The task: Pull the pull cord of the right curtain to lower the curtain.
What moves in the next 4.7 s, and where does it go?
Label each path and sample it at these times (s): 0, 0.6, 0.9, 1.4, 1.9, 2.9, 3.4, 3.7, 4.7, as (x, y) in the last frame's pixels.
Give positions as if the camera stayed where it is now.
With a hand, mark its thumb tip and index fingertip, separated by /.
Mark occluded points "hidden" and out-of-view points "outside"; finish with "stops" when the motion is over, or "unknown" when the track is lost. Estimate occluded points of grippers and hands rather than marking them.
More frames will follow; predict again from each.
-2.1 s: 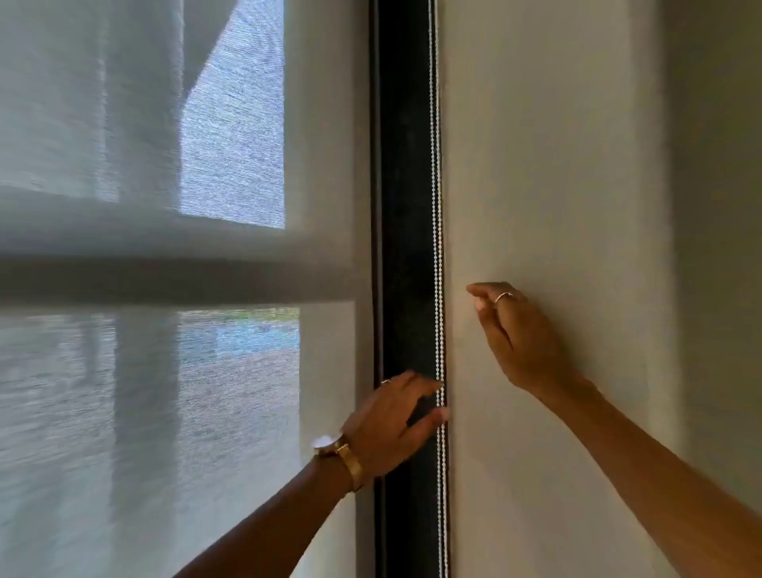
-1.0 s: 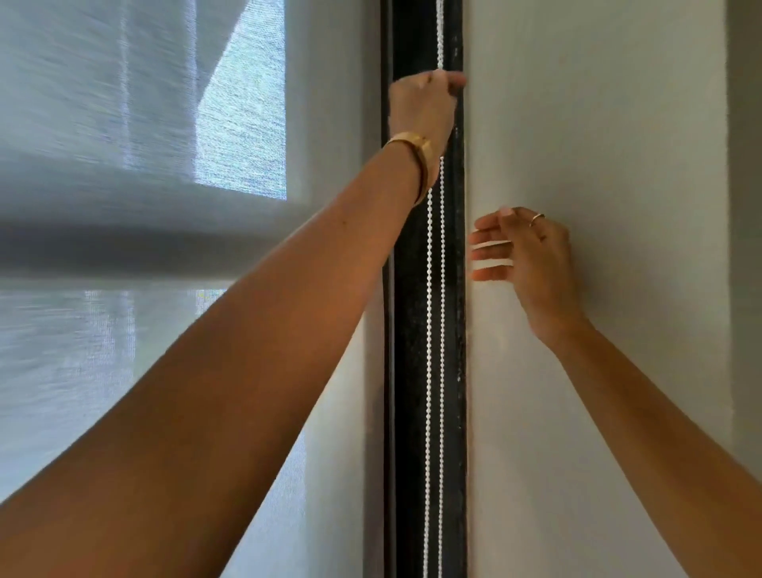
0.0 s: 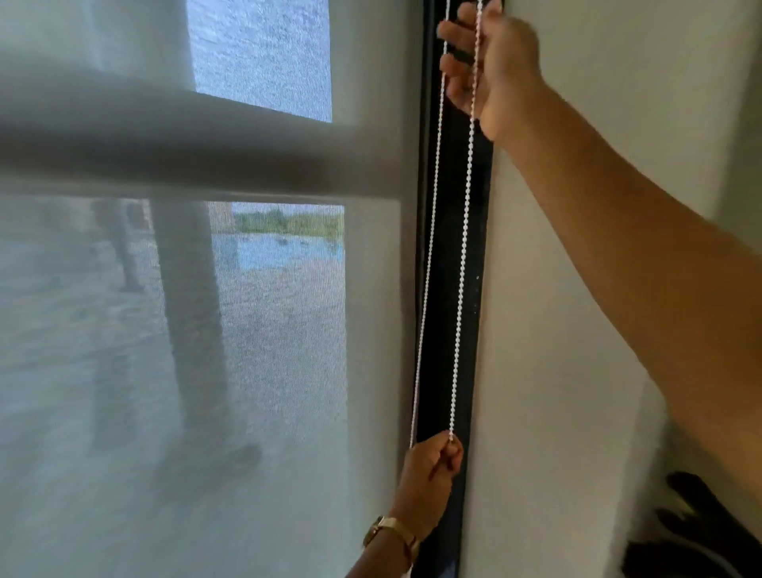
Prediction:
white beaded pull cord: (460, 286) (462, 339) (458, 327) (451, 295) (427, 283) (441, 258) (470, 273) (468, 251) (443, 224)
gray roller blind: (208, 286) (178, 347) (185, 320) (178, 264) (175, 236) (192, 253) (207, 249) (185, 213) (184, 181)
left hand: (446, 461)/(456, 474) (407, 458)/(434, 475) (394, 311)/(439, 329) (448, 133)/(481, 135) (419, 149)/(439, 157) (428, 387)/(439, 409) (422, 343)/(450, 350) (416, 185)/(450, 203) (439, 246)/(453, 241)
right hand: (487, 21)/(452, 29) (464, 228)/(456, 220) (441, 393)/(432, 405) (437, 432)/(426, 450) (426, 429)/(405, 437) (449, 172)/(418, 171) (478, 207)/(470, 211) (461, 303)/(451, 317) (463, 290)/(441, 269)

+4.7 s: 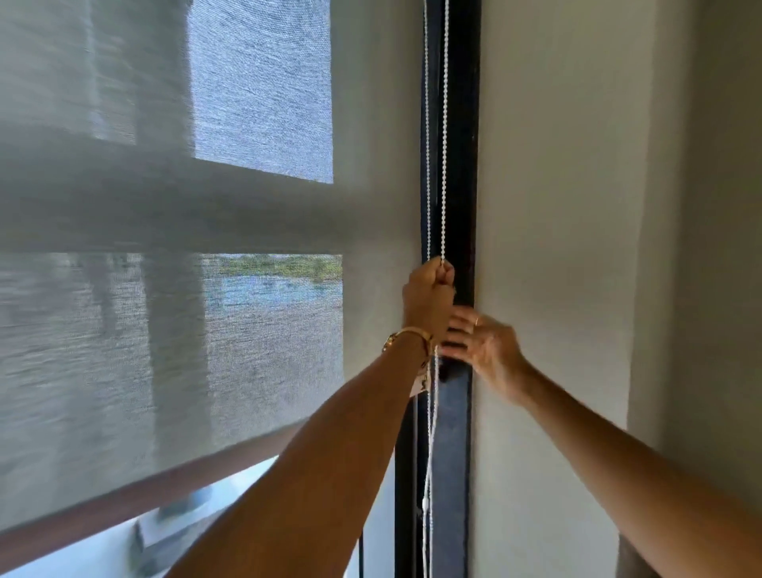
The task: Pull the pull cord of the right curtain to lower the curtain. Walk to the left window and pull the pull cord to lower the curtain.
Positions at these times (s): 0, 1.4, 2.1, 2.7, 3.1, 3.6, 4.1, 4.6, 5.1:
white beaded pull cord: (441, 274) (457, 290) (454, 284) (445, 277) (430, 298) (460, 319) (463, 428) (463, 428) hidden
gray roller blind: (208, 238) (245, 155) (240, 122) (217, 109) (152, 97) (87, 135) (87, 135) hidden hidden
left hand: (435, 292)/(449, 288) (436, 232)/(457, 243) (454, 254)/(478, 259) (442, 279)/(460, 279) (434, 341)/(453, 349) (456, 420)/(455, 449) outside unknown
right hand: (460, 332)/(438, 313) (452, 299)/(446, 307) (451, 341)/(438, 360) (439, 356)/(428, 377) (431, 408)/(411, 419) (463, 478)/(465, 461) outside unknown

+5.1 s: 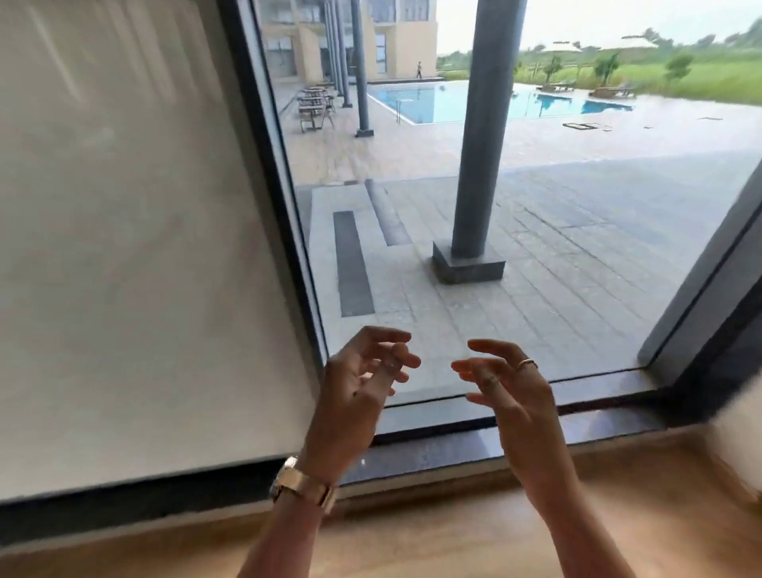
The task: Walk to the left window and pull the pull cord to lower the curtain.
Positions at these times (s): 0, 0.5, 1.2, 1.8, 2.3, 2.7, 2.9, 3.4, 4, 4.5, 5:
gray roller blind: (137, 262) (137, 262) (137, 262) (137, 262) (137, 262) (137, 262) (137, 262) outside outside outside outside
left hand: (405, 347)/(414, 337) outside outside outside outside outside outside outside outside outside outside
right hand: (474, 361)/(465, 345) outside outside outside outside outside outside outside outside outside outside

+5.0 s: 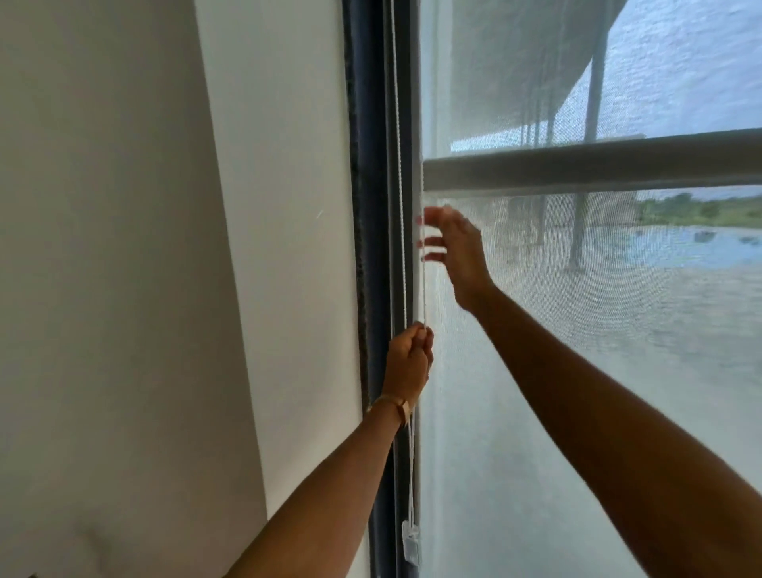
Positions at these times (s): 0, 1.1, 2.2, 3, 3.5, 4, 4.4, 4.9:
white beaded pull cord: (423, 286) (425, 276) (420, 251) (435, 276) (414, 296) (425, 251) (419, 269) (398, 277)
gray roller blind: (595, 286) (606, 281) (587, 239) (581, 234) (575, 215) (584, 182) (589, 174) (577, 164)
left hand: (422, 332)/(433, 345) (399, 170)/(427, 188) (420, 261)/(437, 276) (411, 380)/(429, 386) (406, 143)/(427, 152) (415, 254)/(432, 261) (414, 288)/(430, 301) (402, 346)/(415, 366)
right hand: (444, 211)/(419, 219) (424, 293)/(415, 301) (442, 190)/(414, 197) (437, 257)/(425, 256) (412, 361)/(406, 364) (426, 390)/(404, 399) (442, 225)/(398, 243) (413, 125)/(385, 122)

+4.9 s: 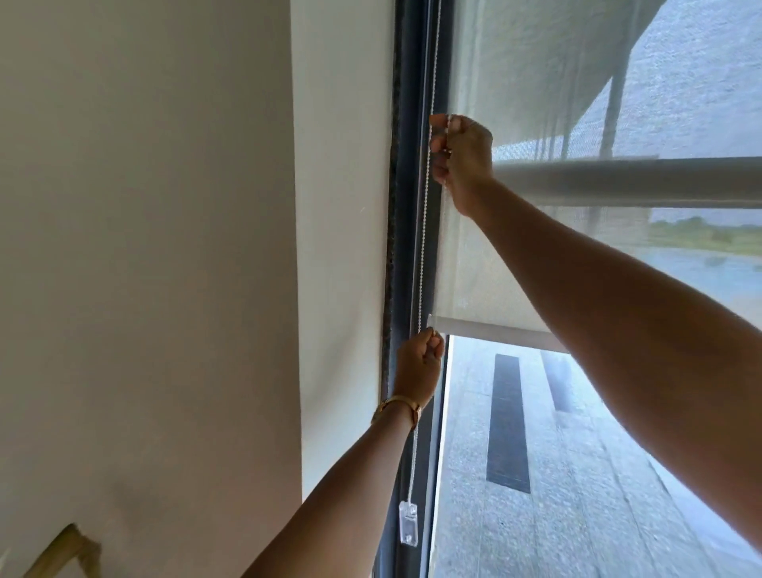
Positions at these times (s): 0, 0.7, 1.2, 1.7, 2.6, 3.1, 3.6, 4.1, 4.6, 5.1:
white beaded pull cord: (429, 274) (445, 265) (425, 254) (417, 253) (413, 257) (411, 247) (416, 237) (418, 229) (432, 232) (420, 223)
gray roller blind: (607, 179) (623, 136) (622, 110) (637, 82) (612, 59) (601, 50) (581, 44) (586, 48) (586, 71) (577, 73)
left hand: (427, 339)/(439, 357) (409, 312)/(434, 326) (429, 92)/(450, 107) (424, 170)/(437, 164) (414, 297)/(427, 295) (408, 296)/(424, 293) (396, 293)/(410, 294) (411, 252)/(422, 270) (415, 194)/(429, 206) (412, 222)/(425, 233)
right hand: (456, 134)/(431, 130) (451, 259)/(441, 265) (423, 312)/(415, 306) (411, 369)/(401, 370) (419, 175)/(389, 189) (437, 196)/(415, 197) (433, 214)/(416, 198) (429, 240)/(423, 228) (439, 288)/(429, 275) (412, 250)/(405, 243)

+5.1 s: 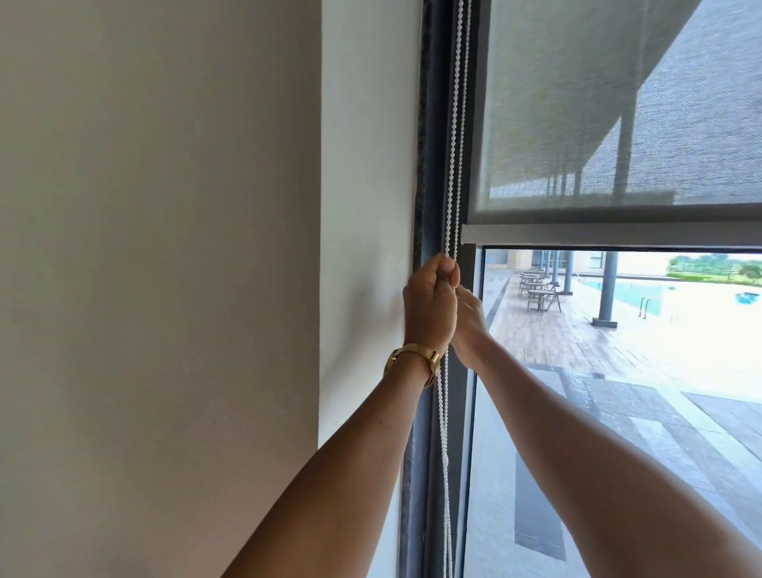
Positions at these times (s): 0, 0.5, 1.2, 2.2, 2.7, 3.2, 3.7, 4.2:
white beaded pull cord: (449, 274) (434, 282) (438, 280) (436, 277) (427, 277) (430, 284) (432, 280) (430, 290)
gray roller blind: (619, 123) (623, 108) (593, 117) (606, 118) (614, 119) (620, 110) (635, 89) (649, 84)
left hand: (442, 275)/(456, 287) (427, 313)/(439, 326) (427, 304)/(440, 322) (425, 288)/(435, 303) (427, 292)/(443, 294) (424, 302)/(438, 309) (422, 348)/(433, 348) (418, 353)/(431, 359)
right hand: (439, 301)/(431, 294) (439, 243)/(424, 240) (450, 261)/(440, 269) (458, 252)/(443, 249) (429, 251)/(414, 252) (427, 266)/(416, 268) (427, 254)/(407, 259) (434, 264)/(417, 266)

